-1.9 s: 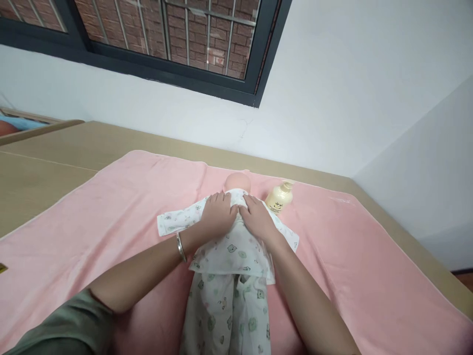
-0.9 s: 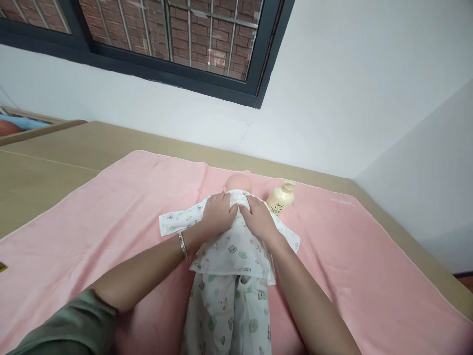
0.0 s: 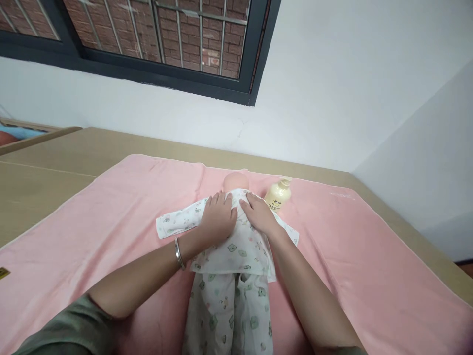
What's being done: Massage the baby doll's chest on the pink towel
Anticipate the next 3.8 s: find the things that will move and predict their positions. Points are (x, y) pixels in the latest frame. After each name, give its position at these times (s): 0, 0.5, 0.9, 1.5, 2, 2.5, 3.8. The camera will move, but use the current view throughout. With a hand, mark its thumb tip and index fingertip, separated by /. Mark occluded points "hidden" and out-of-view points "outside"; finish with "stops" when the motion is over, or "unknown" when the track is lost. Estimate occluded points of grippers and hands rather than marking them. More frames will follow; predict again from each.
left hand: (233, 207)/(231, 196) (232, 202)/(229, 198) (230, 201)/(229, 200) (230, 201)/(229, 201) (230, 201)/(229, 194) (228, 201)/(228, 190) (258, 168)/(271, 176)
right hand: (242, 199)/(240, 198) (238, 202)/(238, 193) (237, 207)/(237, 196) (237, 206)/(236, 196) (241, 199)/(242, 186) (236, 204)/(237, 191) (277, 188)/(274, 174)

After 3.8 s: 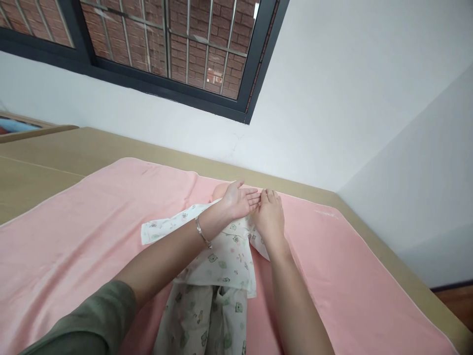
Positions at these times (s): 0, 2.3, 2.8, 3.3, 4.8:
right hand: (262, 201)/(261, 188) (175, 309)/(214, 228) (203, 286)/(223, 217) (196, 244)/(202, 202) (226, 212)/(226, 204)

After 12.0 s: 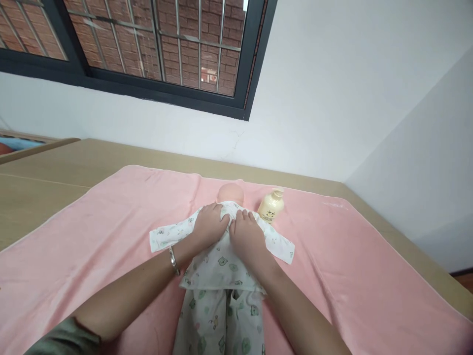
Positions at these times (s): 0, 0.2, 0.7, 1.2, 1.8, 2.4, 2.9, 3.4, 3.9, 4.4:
left hand: (224, 212)/(224, 213) (225, 215)/(224, 214) (226, 213)/(224, 214) (228, 223)/(229, 212) (227, 217)/(225, 214) (226, 215)/(225, 210) (221, 214)/(222, 205) (220, 215)/(223, 207) (233, 229)/(234, 215) (253, 176)/(265, 181)
right hand: (233, 221)/(234, 211) (234, 220)/(233, 212) (234, 220)/(234, 213) (238, 214)/(239, 208) (235, 217)/(238, 210) (234, 213)/(240, 207) (243, 206)/(240, 197) (232, 216)/(230, 204) (258, 209)/(248, 193) (277, 200)/(274, 182)

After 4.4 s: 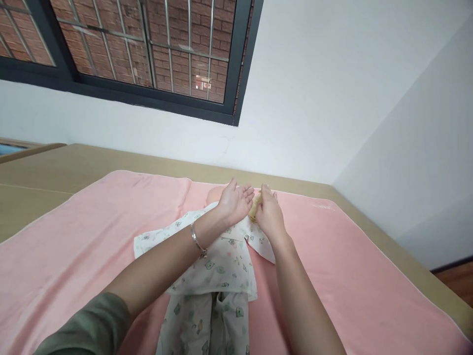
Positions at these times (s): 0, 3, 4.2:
left hand: (238, 178)/(251, 183) (192, 271)/(207, 213) (206, 215)/(212, 208)
right hand: (262, 201)/(259, 184) (180, 323)/(210, 239) (214, 226)/(212, 211)

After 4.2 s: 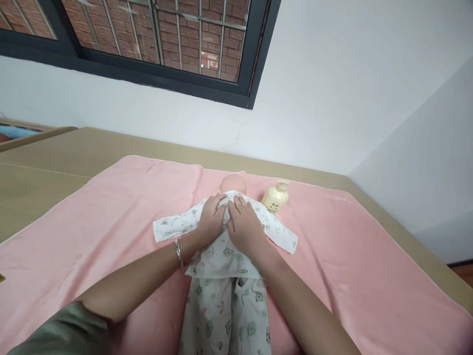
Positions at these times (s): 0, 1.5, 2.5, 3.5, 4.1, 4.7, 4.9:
left hand: (223, 204)/(227, 197) (227, 213)/(227, 198) (225, 207)/(225, 198) (228, 208)/(226, 196) (223, 204)/(225, 201) (227, 207)/(228, 199) (233, 217)/(233, 202)
right hand: (231, 216)/(228, 200) (241, 208)/(243, 197) (236, 212)/(240, 198) (238, 205)/(242, 195) (235, 214)/(238, 202) (235, 213)/(239, 201) (242, 205)/(238, 202)

